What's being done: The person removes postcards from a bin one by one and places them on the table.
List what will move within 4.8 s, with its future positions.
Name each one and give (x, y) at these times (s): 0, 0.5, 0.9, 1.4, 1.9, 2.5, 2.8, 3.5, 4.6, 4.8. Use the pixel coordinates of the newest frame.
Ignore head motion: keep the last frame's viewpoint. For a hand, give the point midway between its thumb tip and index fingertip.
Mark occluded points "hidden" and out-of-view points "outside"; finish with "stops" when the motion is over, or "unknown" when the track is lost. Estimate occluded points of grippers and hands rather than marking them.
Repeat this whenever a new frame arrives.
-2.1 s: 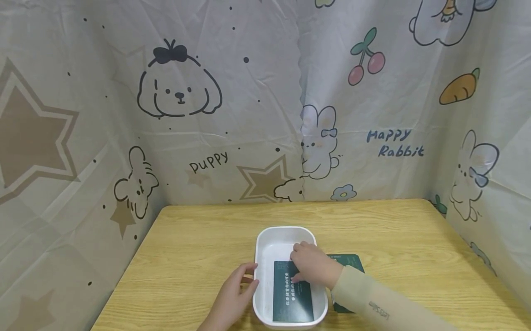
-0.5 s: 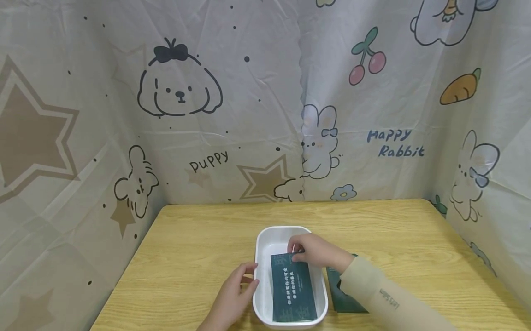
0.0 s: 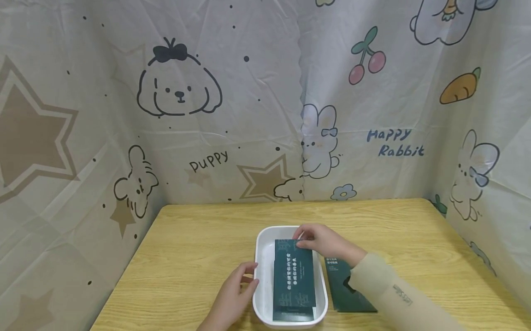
green postcard with two sideways lines of text: (295, 273) (312, 259) (331, 262) (349, 271) (351, 277) (350, 279) stops
right hand: (289, 240) (308, 227) (323, 229) (337, 236) (335, 243) (333, 248) stops

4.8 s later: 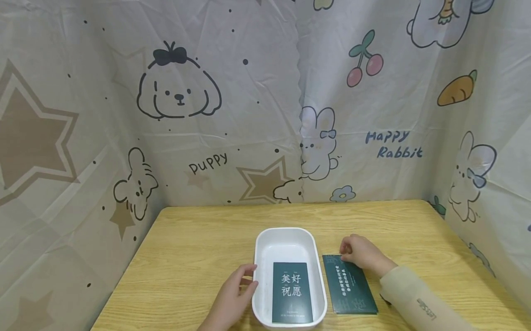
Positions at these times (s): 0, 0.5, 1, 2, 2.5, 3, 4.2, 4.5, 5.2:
green postcard with four large characters (美好祝愿): (292, 291) (292, 291) (292, 291) (292, 291) (292, 292) (291, 292) (292, 291) (292, 289) (295, 279)
right hand: (332, 251) (330, 248) (315, 239) (282, 268) (284, 270) (284, 269) (281, 263) (282, 259) (289, 244)

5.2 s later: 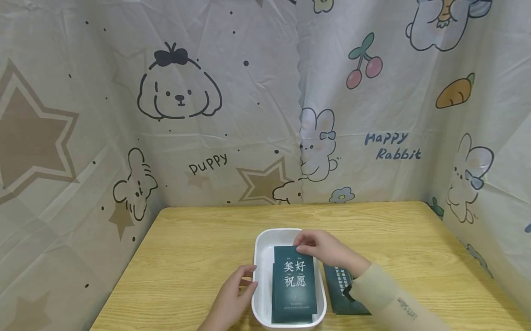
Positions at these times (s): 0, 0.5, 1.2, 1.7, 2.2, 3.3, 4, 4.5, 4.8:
green postcard with four large characters (美好祝愿): (295, 279) (321, 261) (346, 273) (347, 279) (348, 280) (349, 284) (349, 286) (354, 286) (354, 286)
right hand: (289, 245) (318, 229) (336, 241) (333, 248) (332, 249) (333, 253) (334, 253) (330, 251) (319, 244)

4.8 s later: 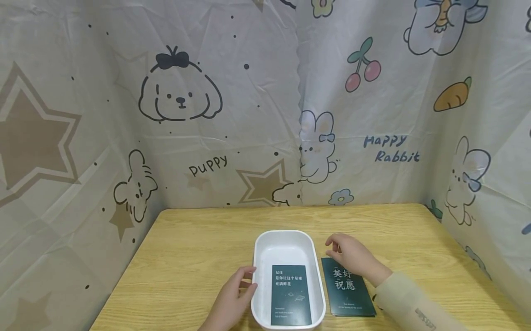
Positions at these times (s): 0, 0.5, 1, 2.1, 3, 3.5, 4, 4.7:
green postcard with text and small planets: (290, 295) (290, 295) (290, 295) (291, 295) (291, 294) (291, 293) (290, 292) (298, 273)
right hand: (318, 246) (296, 253) (283, 264) (286, 274) (284, 271) (283, 269) (283, 259) (298, 240)

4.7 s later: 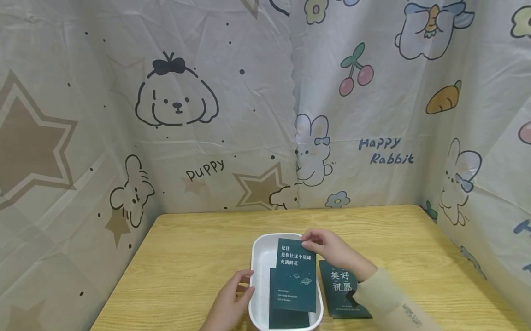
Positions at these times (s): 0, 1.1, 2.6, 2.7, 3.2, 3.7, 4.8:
green postcard with text and small planets: (295, 275) (344, 277) (346, 285) stops
right hand: (295, 242) (332, 244) (329, 254) stops

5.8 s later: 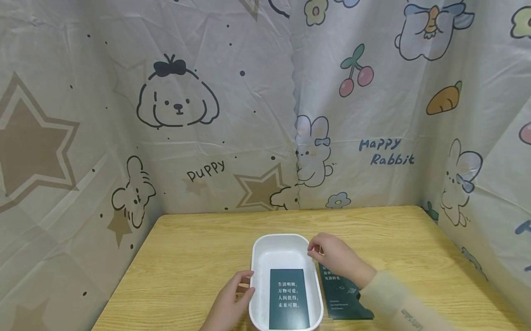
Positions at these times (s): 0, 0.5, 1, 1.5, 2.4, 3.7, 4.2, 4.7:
green postcard with four lines of text: (289, 299) (289, 299) (289, 299) (289, 299) (289, 298) (290, 294) (293, 283) (312, 269)
right hand: (302, 250) (287, 263) (281, 271) (282, 274) (282, 273) (282, 260) (286, 248) (305, 235)

